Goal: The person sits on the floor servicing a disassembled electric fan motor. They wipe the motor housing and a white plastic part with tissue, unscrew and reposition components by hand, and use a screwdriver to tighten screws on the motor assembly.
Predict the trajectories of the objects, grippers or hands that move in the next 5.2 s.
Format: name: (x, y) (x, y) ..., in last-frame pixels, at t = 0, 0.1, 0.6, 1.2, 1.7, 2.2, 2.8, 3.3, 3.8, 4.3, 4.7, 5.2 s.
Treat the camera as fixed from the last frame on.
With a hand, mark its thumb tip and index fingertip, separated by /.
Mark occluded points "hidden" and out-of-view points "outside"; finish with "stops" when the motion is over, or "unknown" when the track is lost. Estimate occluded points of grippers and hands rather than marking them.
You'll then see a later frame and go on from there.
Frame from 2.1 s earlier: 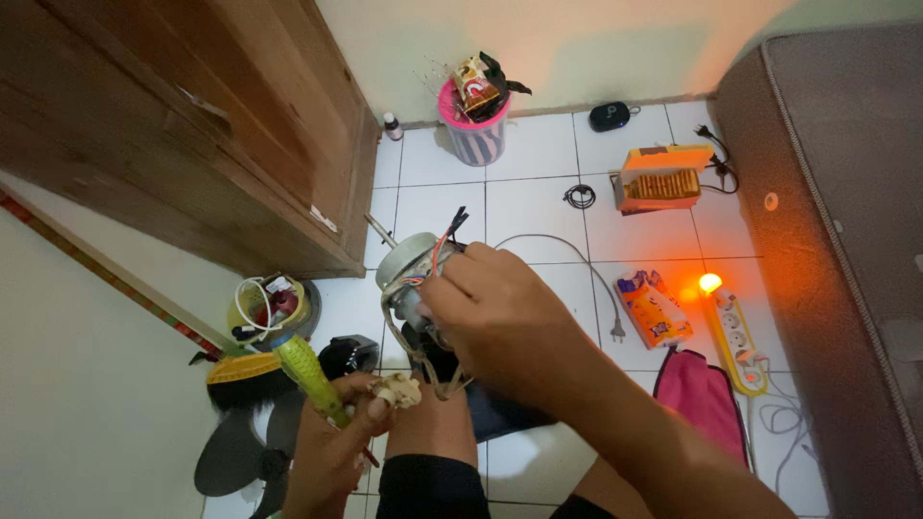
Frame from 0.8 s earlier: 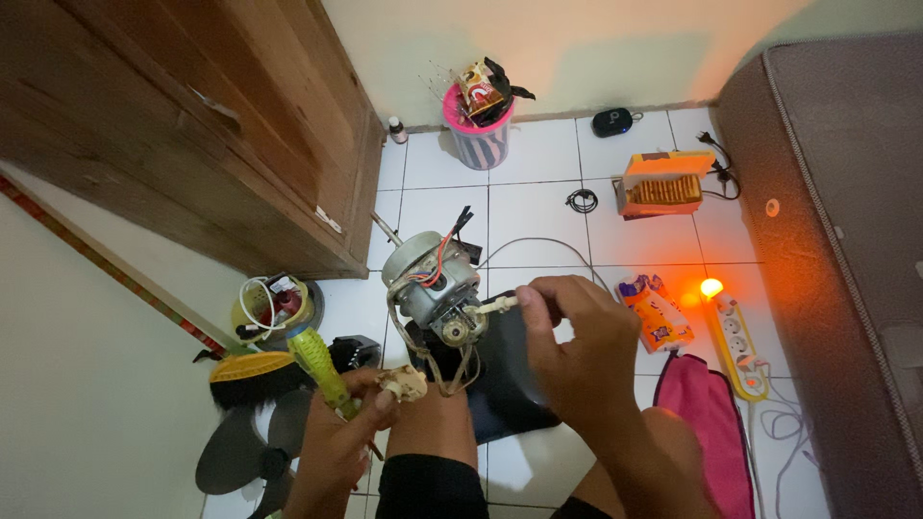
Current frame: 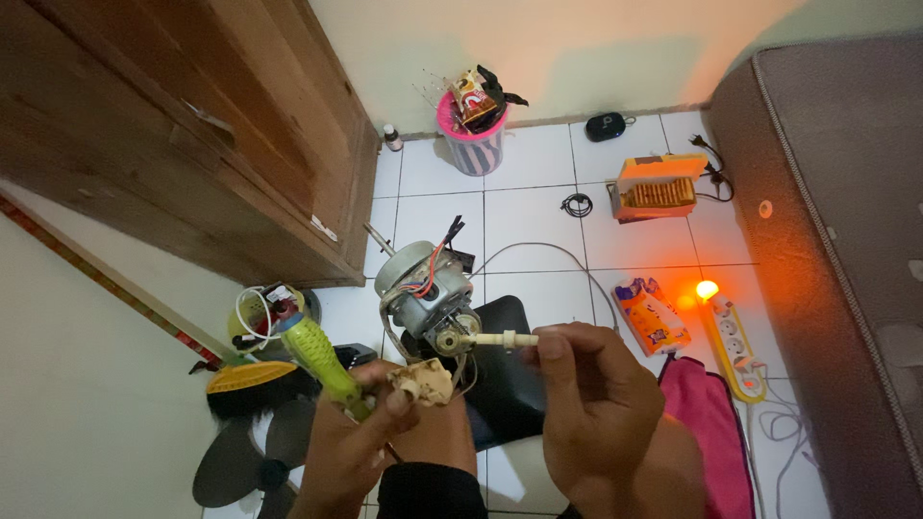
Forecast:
white plastic gear shaft: (505, 340) (512, 337) (600, 342) (590, 332) (541, 302) (459, 324) (490, 347) (525, 351) (528, 349) (533, 345) (520, 348) (597, 302)
green-handled screwdriver: (326, 368) (331, 366) (490, 441) (572, 349) hidden hidden hidden hidden hidden hidden hidden (576, 349)
cream plastic gearbox cover: (423, 382) (426, 380) (539, 475) (571, 371) stops
crumpled white tissue: hidden hidden hidden hidden hidden (342, 438) (373, 380) (350, 394) (325, 409) (339, 403) (330, 398) (364, 371)
left hand: (400, 392)/(413, 389) (402, 389)/(413, 386) (526, 479)/(522, 472) (593, 365)/(570, 363) (578, 343)/(563, 346) (414, 415)/(382, 391) (433, 360)/(429, 347) (361, 364)/(403, 348) (368, 389)/(375, 385) (398, 397)/(391, 394) (335, 371)/(385, 345) (336, 368)/(394, 327)
right hand: (550, 339)/(547, 334) (558, 335)/(551, 332) (644, 334)/(629, 341) (628, 330)/(615, 341) (579, 296)/(564, 305) (507, 311)/(496, 317) (534, 343)/(522, 339) (567, 338)/(551, 341) (570, 337)/(552, 341) (573, 332)/(556, 335) (563, 334)/(546, 339) (642, 302)/(625, 296)

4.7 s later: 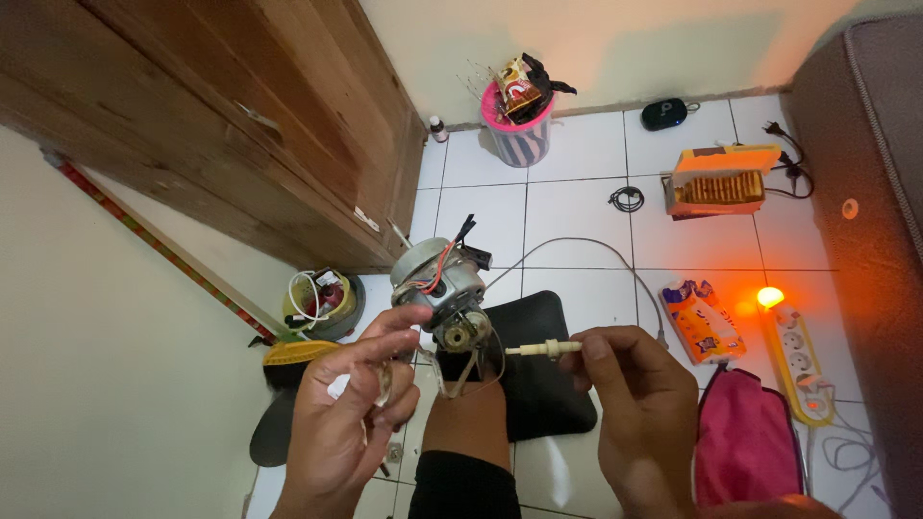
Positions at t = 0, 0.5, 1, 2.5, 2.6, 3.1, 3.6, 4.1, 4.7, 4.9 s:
white plastic gear shaft: (548, 349) (634, 307) (625, 296) (490, 305) (492, 303) (507, 304) (503, 310) (497, 309) (485, 313) (478, 318)
crumpled white tissue: (355, 385) (386, 363) (419, 331) (371, 313) (367, 263) hidden hidden hidden hidden hidden
left hand: (360, 360)/(410, 338) (358, 359)/(418, 321) (416, 347)/(438, 304) (365, 262)/(379, 244) (370, 230)/(383, 225) (401, 211)/(417, 203) (399, 197)/(418, 210) (386, 201)/(412, 205) (389, 210)/(412, 196) (393, 206)/(415, 194)
right hand: (595, 338)/(577, 342) (685, 310)/(666, 302) (654, 327)/(646, 318) (516, 309)/(512, 298) (520, 304)/(518, 295) (535, 308)/(532, 295) (531, 313)/(527, 303) (521, 312)/(517, 298) (516, 318)/(513, 308) (506, 323)/(504, 311)

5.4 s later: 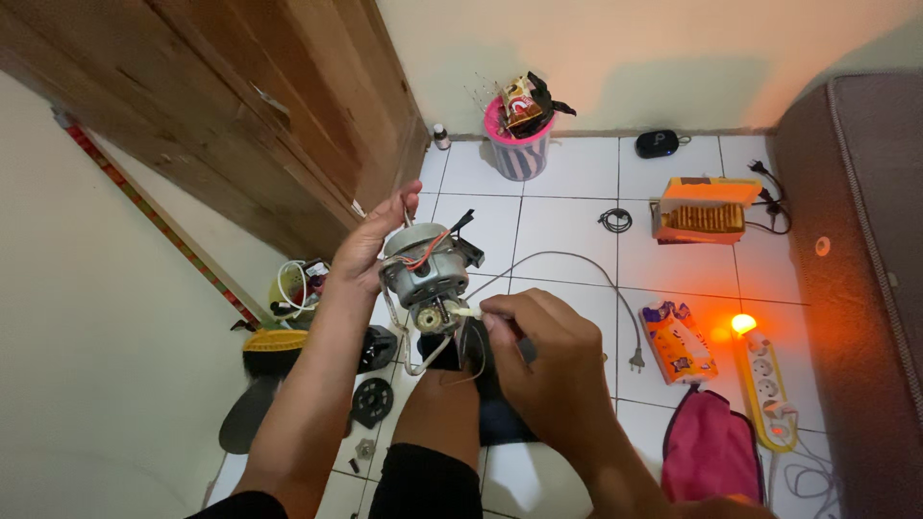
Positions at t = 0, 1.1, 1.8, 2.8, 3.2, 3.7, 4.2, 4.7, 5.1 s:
grey metal fan motor: (425, 270) (425, 266) (425, 266) (431, 263) (436, 265) (440, 266) stops
left hand: (396, 200)/(414, 187) (396, 200)/(412, 208) (403, 202)/(419, 209) (413, 199)/(427, 209) (418, 204)/(433, 201) (422, 209)/(437, 198) (429, 214)/(443, 206) (434, 211)/(442, 202) (434, 205)/(449, 199)
right hand: (493, 318)/(491, 309) (453, 353)/(436, 321) (451, 342)/(429, 326) (439, 329)/(439, 324) (438, 336)/(441, 329) (445, 339)/(449, 330) (450, 342)/(454, 335) stops

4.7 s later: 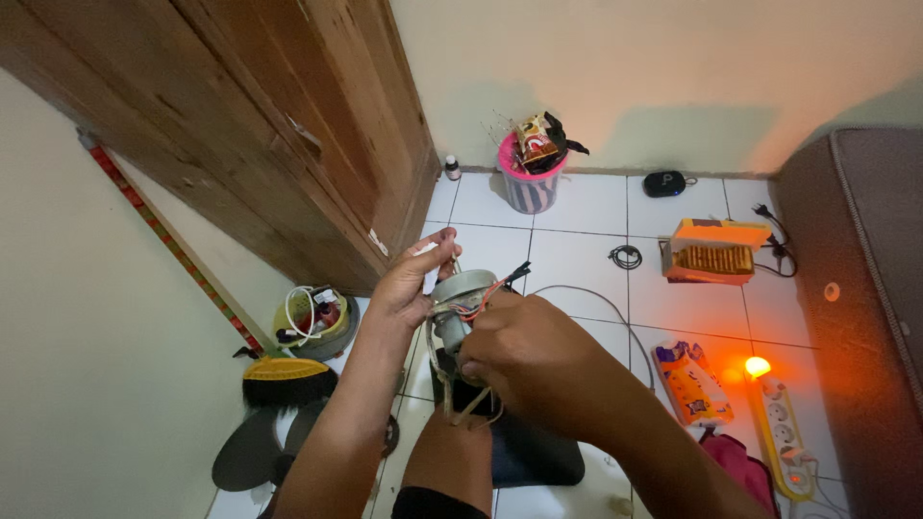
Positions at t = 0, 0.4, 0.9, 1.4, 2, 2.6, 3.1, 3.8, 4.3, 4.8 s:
grey metal fan motor: (463, 303) (466, 303) (466, 305) (478, 313) (474, 305) (462, 315) (457, 317) (457, 322) (451, 317) (455, 313)
left hand: (449, 243)/(455, 233) (450, 237)/(463, 231) (446, 244)/(466, 228) (442, 367)/(434, 311) (497, 385)/(470, 299) (483, 386)/(473, 306) (467, 386)/(466, 321) (475, 398)/(473, 328) (472, 394)/(469, 327) (471, 389)/(472, 322)
right hand: (476, 379)/(482, 374) (477, 376)/(481, 369) (483, 382)/(487, 379) (530, 375)/(519, 334) (641, 393)/(637, 376) (523, 387)/(523, 354) (478, 394)/(488, 357) (519, 407)/(526, 382) outside unknown

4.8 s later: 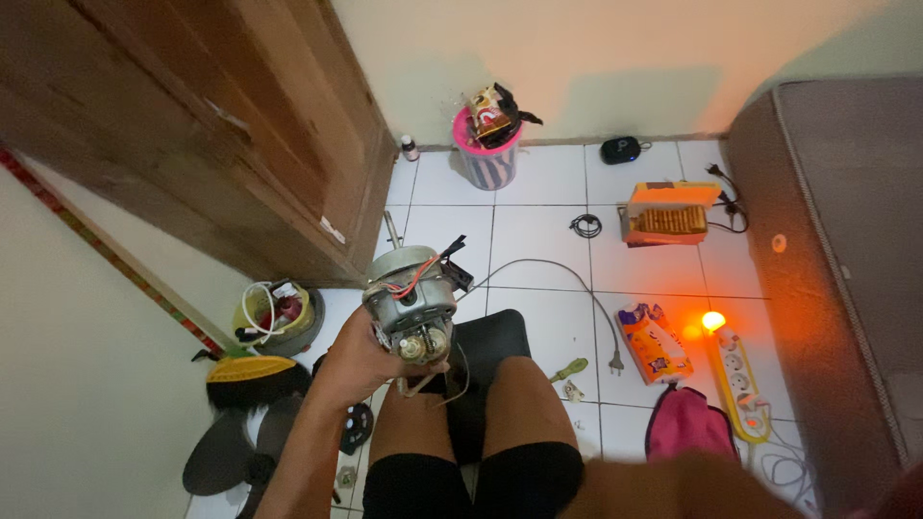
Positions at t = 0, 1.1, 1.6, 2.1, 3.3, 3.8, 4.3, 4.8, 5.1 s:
grey metal fan motor: (411, 294) (399, 310) (409, 311) (420, 313) (402, 349) (394, 348) (393, 339) (399, 323) (399, 319)
white plastic gear shaft: hidden hidden hidden hidden (390, 424) (376, 426) (383, 419) (393, 402) (395, 394)
green-handled screwdriver: (571, 369) (562, 349) (608, 294) (595, 347) (477, 430) (465, 414) (423, 421) (447, 413) (476, 414)
left hand: (439, 368)/(436, 301) (417, 374)/(405, 323) (431, 375)/(417, 328) (446, 378)/(429, 321) (409, 404)/(390, 355) (399, 404)/(381, 356) (408, 398)/(382, 350) (416, 397)/(399, 345) (420, 393)/(406, 344)

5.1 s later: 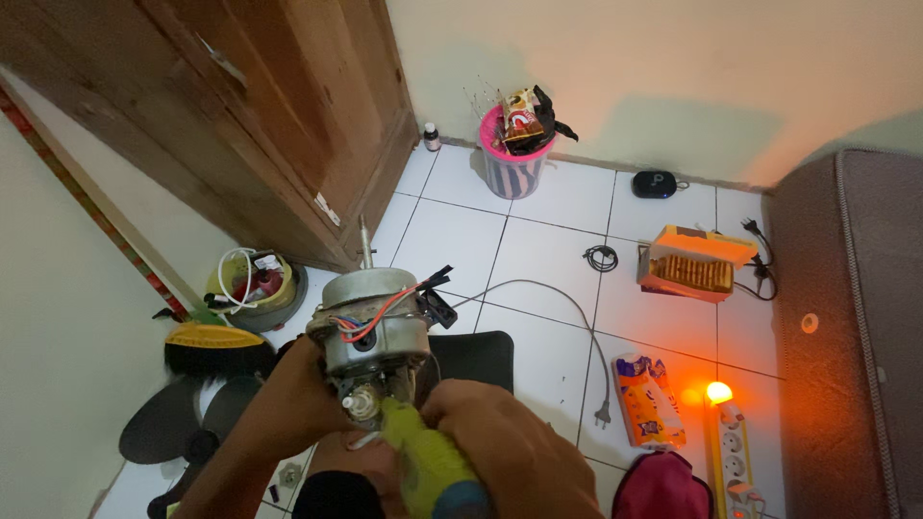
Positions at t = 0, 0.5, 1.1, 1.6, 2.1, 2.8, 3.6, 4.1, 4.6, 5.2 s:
grey metal fan motor: (374, 326) (375, 317) (378, 304) (376, 300) stops
white plastic gear shaft: (356, 402) (359, 390) (367, 370) (364, 367) (360, 361) (360, 361) (356, 361) (355, 362) (359, 358) (363, 361)
green-handled screwdriver: (430, 461) (451, 446) (485, 464) (444, 471) (408, 482) (342, 495) (413, 501) (389, 511) (377, 513) (385, 510)
left hand: (383, 406)/(380, 349) (388, 405)/(383, 344) (400, 397)/(393, 328) (390, 391)/(386, 329) (386, 391)/(385, 326) (329, 377)/(355, 309) (327, 374)/(350, 308) (327, 374)/(353, 300) (327, 364)/(355, 307) (329, 373)/(364, 299)
right hand: (401, 454)/(432, 409) (386, 434)/(466, 400) (426, 437)/(503, 406) (381, 451)/(463, 427) (345, 471)/(421, 430) outside (370, 505)/(429, 486) (332, 517)/(408, 485) outside/(393, 486) (338, 518)/(407, 486)

